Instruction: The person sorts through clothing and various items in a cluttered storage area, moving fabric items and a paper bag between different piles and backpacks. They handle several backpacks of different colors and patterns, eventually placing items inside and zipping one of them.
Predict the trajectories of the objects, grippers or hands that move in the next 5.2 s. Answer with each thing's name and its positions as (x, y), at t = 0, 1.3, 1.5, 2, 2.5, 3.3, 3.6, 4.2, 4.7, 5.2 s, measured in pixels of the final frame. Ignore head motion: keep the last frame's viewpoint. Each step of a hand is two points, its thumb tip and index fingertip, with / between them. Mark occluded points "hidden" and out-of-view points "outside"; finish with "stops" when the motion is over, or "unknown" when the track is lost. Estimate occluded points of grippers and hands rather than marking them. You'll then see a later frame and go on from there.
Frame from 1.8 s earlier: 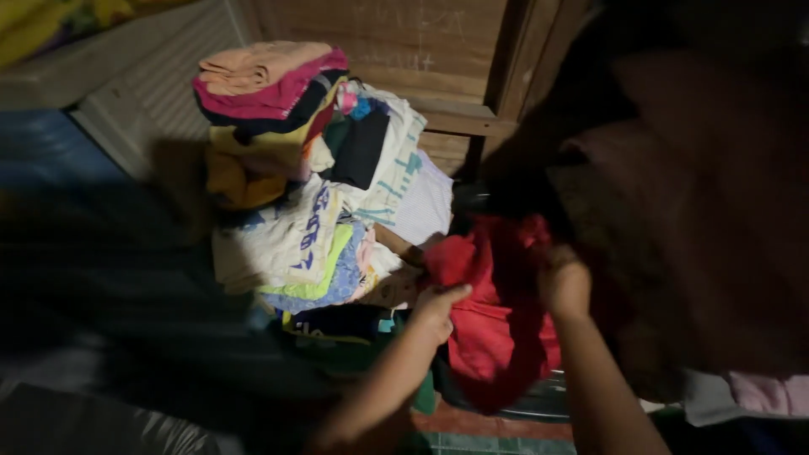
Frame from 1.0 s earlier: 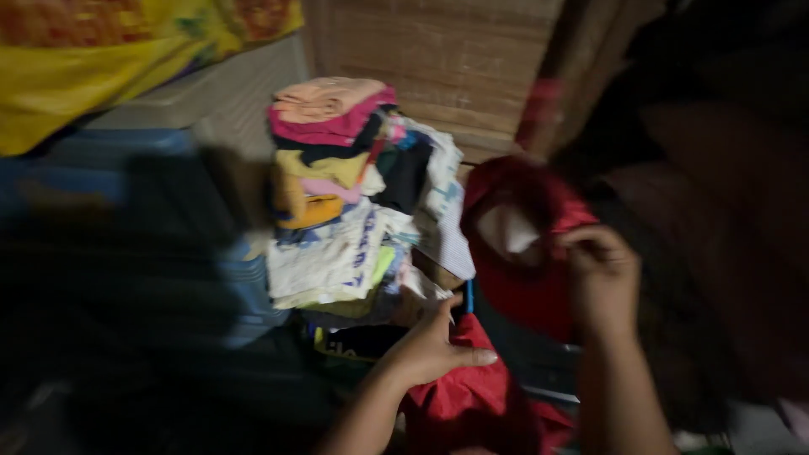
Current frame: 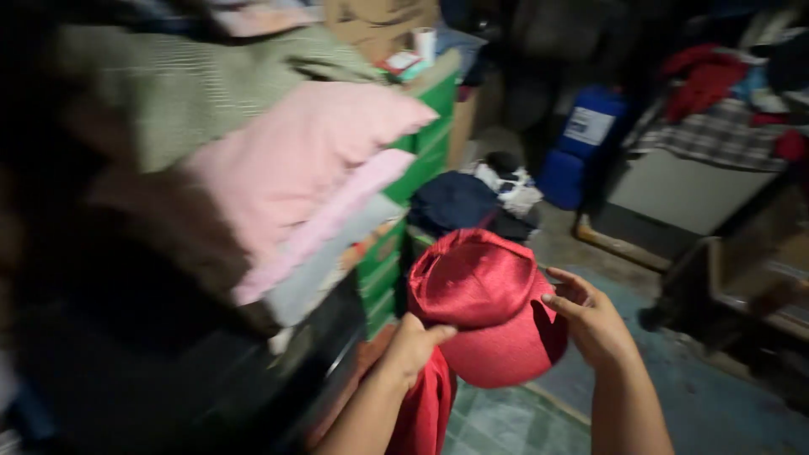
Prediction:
red satin cap: (487, 306) (434, 214) (438, 216) (431, 196) stops
red cloth with gold trim: (423, 407) (469, 248) (473, 249) (524, 177) (627, 172) (773, 314) outside outside outside outside
left hand: (454, 327)/(455, 303) (440, 223)/(426, 221) (459, 239)/(452, 238) (504, 172)/(496, 168) (551, 147)/(549, 138) outside outside outside outside outside
right hand: (543, 296)/(541, 274) (483, 187)/(485, 170) (479, 207)/(467, 188) (531, 142)/(527, 137) (727, 177)/(734, 162) outside outside outside outside outside

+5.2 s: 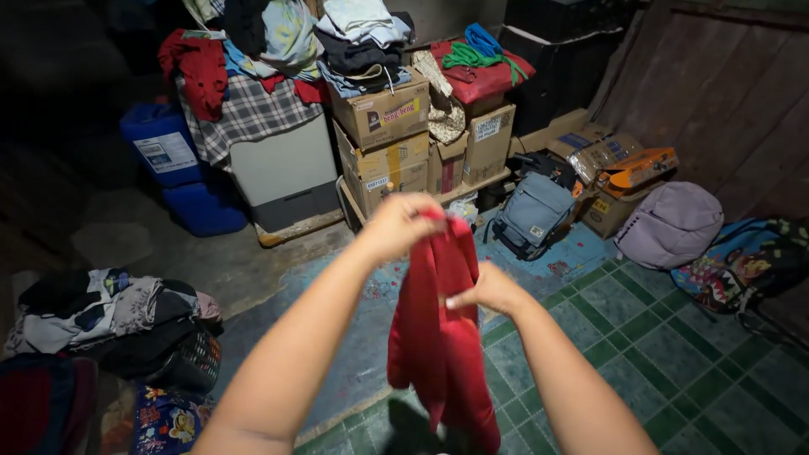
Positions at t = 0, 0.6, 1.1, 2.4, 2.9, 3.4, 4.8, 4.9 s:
red cloth with gold trim: (440, 329) (520, 269) (523, 251) (506, 16) (486, 7) (461, 33) (469, 89) (472, 85)
left hand: (440, 225)/(440, 221) (407, 177)/(407, 171) (412, 169)/(407, 171) outside outside outside (411, 60)/(405, 64) (415, 60)/(409, 65)
right hand: (452, 305)/(446, 281) (639, 238)/(641, 226) (654, 178)/(651, 178) outside outside outside (488, 47)/(491, 51) (491, 41)/(492, 36)

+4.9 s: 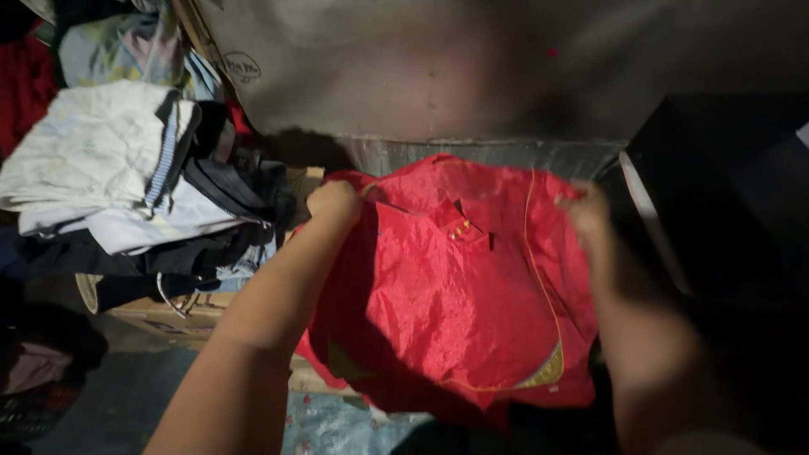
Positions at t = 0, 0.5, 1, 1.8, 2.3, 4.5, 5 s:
red cloth with gold trim: (453, 284) (436, 286) (433, 299) (455, 336) outside outside (359, 413)
white paper shopping bag: outside outside outside outside outside (536, 161) (333, 206)
left hand: (350, 199)/(344, 199) (331, 238)/(321, 230) (299, 293)/(280, 295) (287, 248)/(322, 241) outside (478, 410)/(491, 365) (343, 296)/(343, 296)
right hand: (554, 198)/(567, 183) (551, 266)/(564, 267) (600, 308)/(602, 305) (743, 361)/(751, 352) outside outside (311, 242)/(322, 211)

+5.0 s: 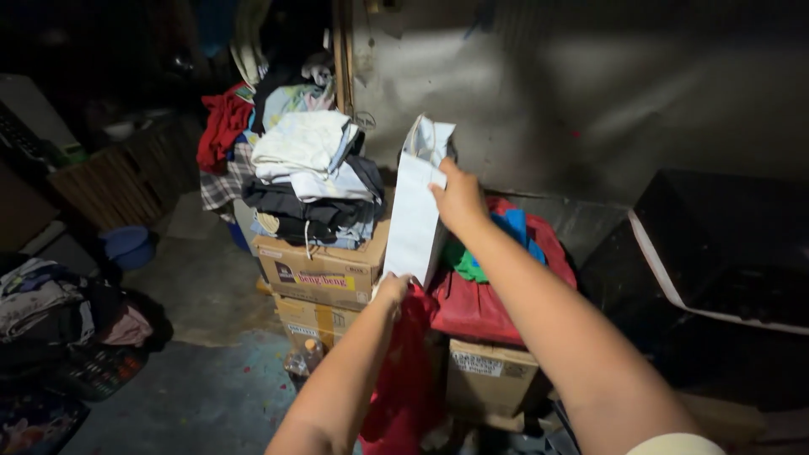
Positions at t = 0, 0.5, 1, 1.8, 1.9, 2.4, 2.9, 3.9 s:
red cloth with gold trim: (404, 373) (389, 376) (421, 350) (582, 390) (615, 411) (750, 421) (715, 320) (674, 281)
white paper shopping bag: (417, 205) (397, 211) (390, 192) stops
left hand: (408, 275)/(405, 279) (405, 299)/(393, 298) (460, 257)/(457, 262) (567, 282)/(565, 263) (576, 304)/(576, 284) (666, 257)/(655, 247) (697, 172)/(691, 163) (686, 213)/(662, 195)
right hand: (430, 184)/(439, 169) (400, 214)/(393, 163) (464, 309)/(457, 298) outside outside outside outside outside

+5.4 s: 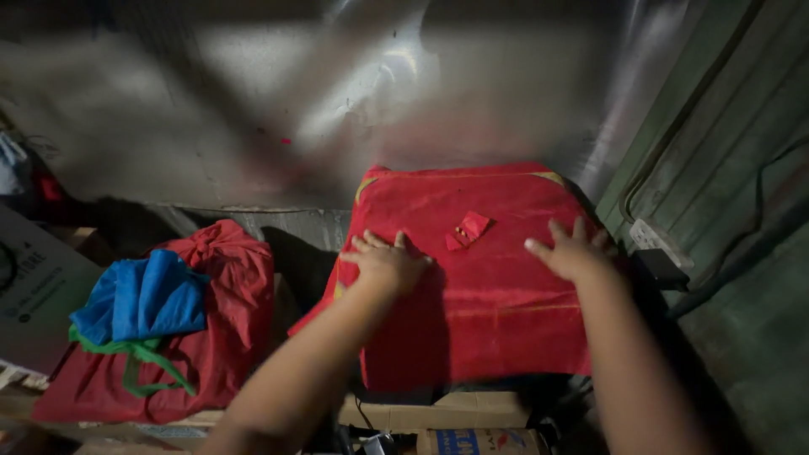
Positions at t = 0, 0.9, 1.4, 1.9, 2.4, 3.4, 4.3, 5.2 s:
red cloth with gold trim: (465, 272) (472, 249) (445, 261) stops
white paper shopping bag: (35, 291) (35, 291) (35, 291) outside outside (349, 148) (492, 129) (479, 209)
left hand: (430, 260)/(399, 231) (405, 275)/(376, 244) (141, 227)/(54, 183) outside outside (308, 49)/(289, 30) (442, 186)/(434, 129) (345, 265)/(340, 271)
right hand: (528, 242)/(554, 218) (536, 268)/(556, 241) (260, 211)/(260, 151) outside (14, 244)/(33, 187) (433, 70)/(452, 36) (517, 183)/(517, 165) (520, 275)/(525, 285)

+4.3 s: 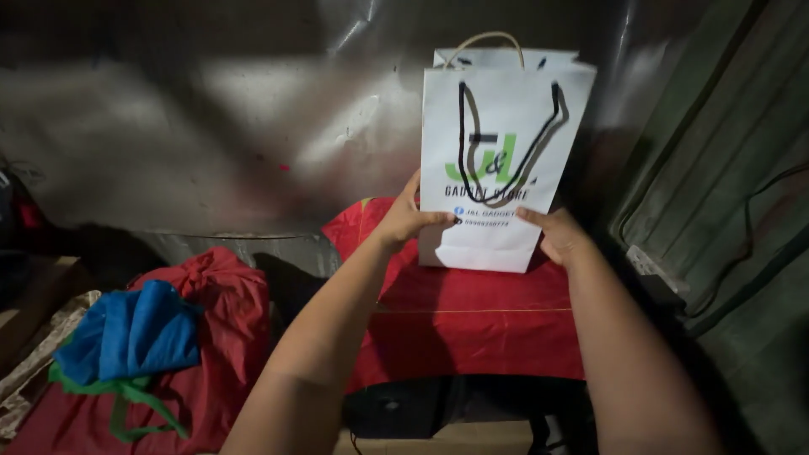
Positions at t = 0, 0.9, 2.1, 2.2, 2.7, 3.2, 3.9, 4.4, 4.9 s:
white paper shopping bag: (499, 164) (488, 240) hidden hidden hidden hidden hidden hidden hidden
left hand: (453, 219)/(441, 163) (357, 299)/(352, 305) outside unknown
right hand: (521, 214)/(519, 196) (531, 305)/(536, 315) outside outside outside unknown

